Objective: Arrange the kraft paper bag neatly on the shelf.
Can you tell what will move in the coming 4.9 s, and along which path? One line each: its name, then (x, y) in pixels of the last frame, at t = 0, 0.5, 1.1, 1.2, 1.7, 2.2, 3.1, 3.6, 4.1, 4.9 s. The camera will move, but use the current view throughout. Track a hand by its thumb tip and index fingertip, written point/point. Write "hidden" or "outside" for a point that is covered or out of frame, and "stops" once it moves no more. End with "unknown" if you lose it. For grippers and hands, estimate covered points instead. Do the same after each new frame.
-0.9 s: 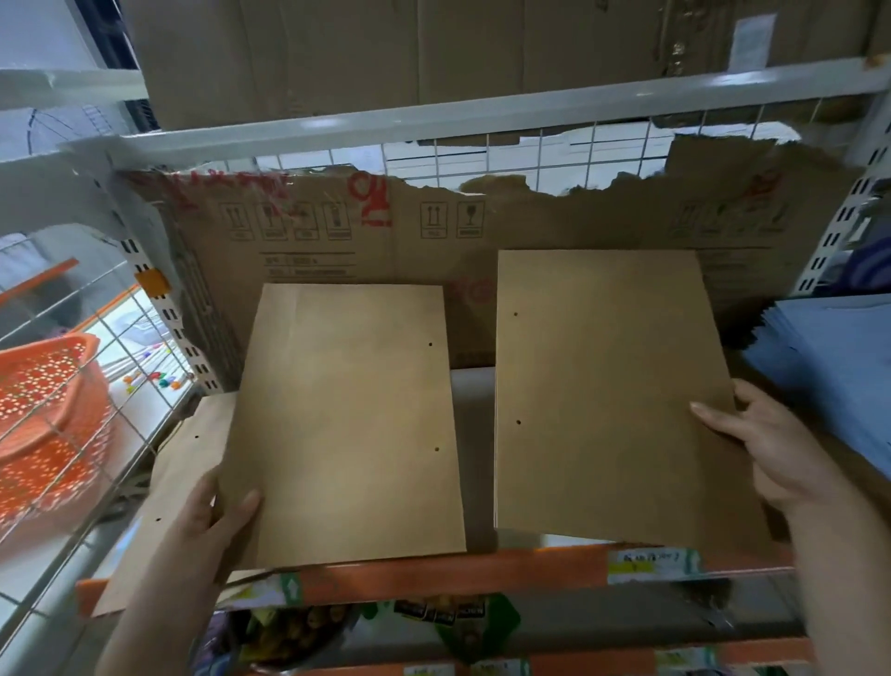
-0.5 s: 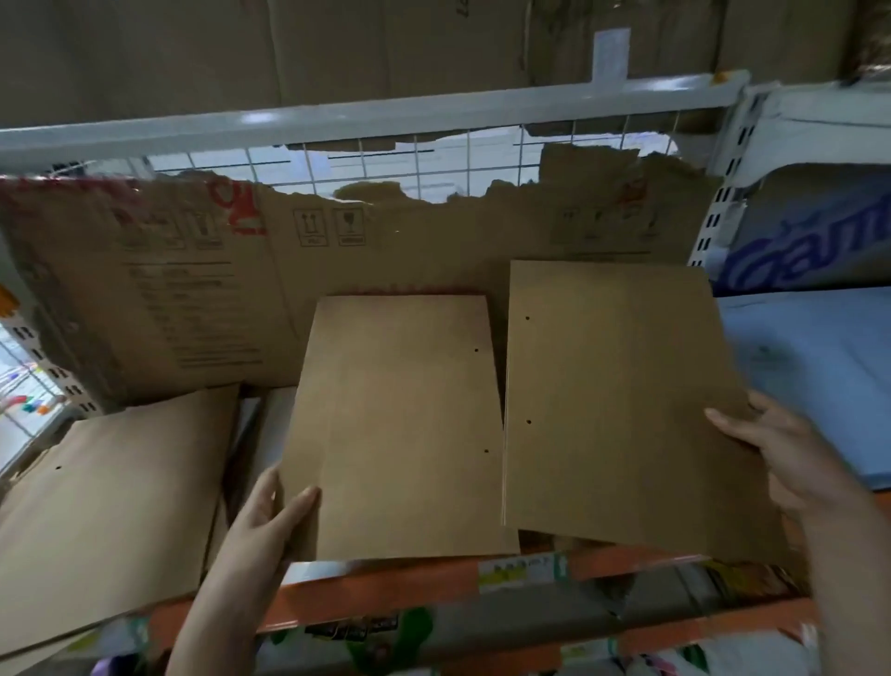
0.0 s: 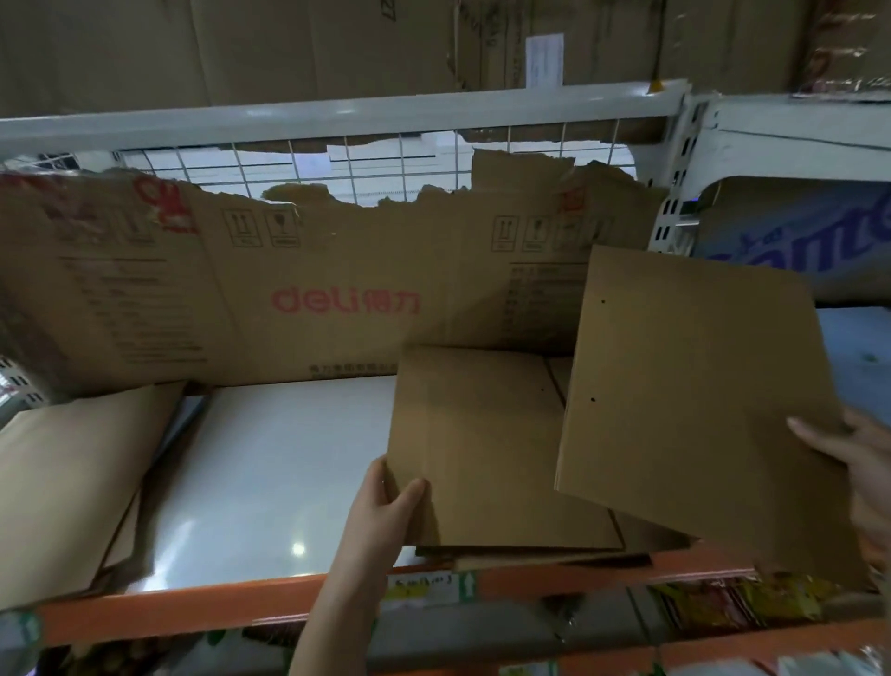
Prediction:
kraft paper bag: (494, 449) (469, 419) hidden hidden hidden hidden hidden hidden hidden hidden
kraft paper bag: (703, 401) (622, 424) (518, 440) (518, 440) (518, 440) (518, 440) (518, 440) (518, 440) hidden hidden
kraft paper bag: (70, 488) (70, 488) (70, 488) (70, 488) (70, 488) (112, 484) (128, 487) (280, 448) (500, 437) (624, 453)
kraft paper bag: hidden hidden hidden hidden hidden outside outside outside (67, 494) (499, 457)
left hand: (421, 472)/(405, 451) (469, 470)/(436, 448) (343, 492)/(341, 470) (306, 490)/(306, 466) outside outside outside outside (27, 559)/(27, 524) (398, 486)/(401, 455)
right hand: (780, 421)/(770, 402) (681, 407)/(679, 387) (601, 424)/(602, 422) (594, 419)/(596, 416) (252, 455)/(266, 431) (91, 503)/(145, 481) (162, 466)/(190, 439) (274, 428)/(318, 399) (542, 419)/(573, 389) (644, 401)/(650, 390)

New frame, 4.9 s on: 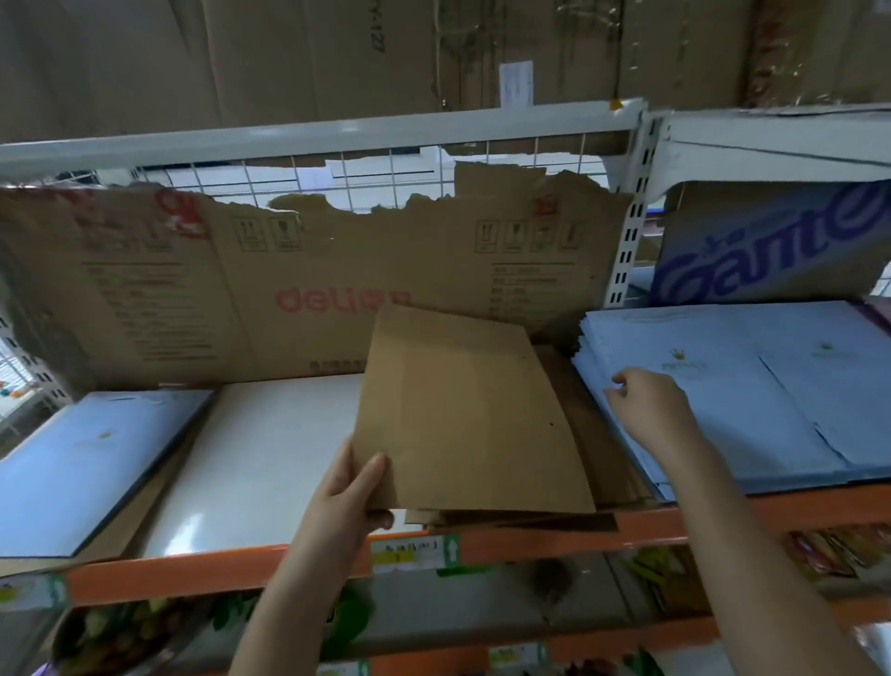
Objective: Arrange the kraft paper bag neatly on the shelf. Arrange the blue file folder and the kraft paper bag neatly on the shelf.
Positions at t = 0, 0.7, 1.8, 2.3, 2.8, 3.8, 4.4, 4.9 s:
kraft paper bag: (466, 415) (529, 423) (351, 418) (351, 418) (351, 418) hidden hidden hidden
light blue Prince folder: (91, 464) (91, 464) (91, 464) (71, 465) (105, 464) (317, 435) (532, 406) (786, 409)
kraft paper bag: (125, 523) (125, 523) (125, 523) (137, 488) (194, 448) (392, 367) stops
left hand: (386, 455)/(389, 429) (452, 464)/(420, 437) outside outside outside (208, 481)/(214, 470) (424, 428)/(431, 421) (727, 448)/(710, 435)
right hand: (611, 383)/(619, 375) (618, 393)/(617, 384) (165, 487)/(167, 493) (169, 484)/(164, 475) (282, 425)/(295, 416) (587, 420)/(605, 413) (752, 442)/(754, 428) outside

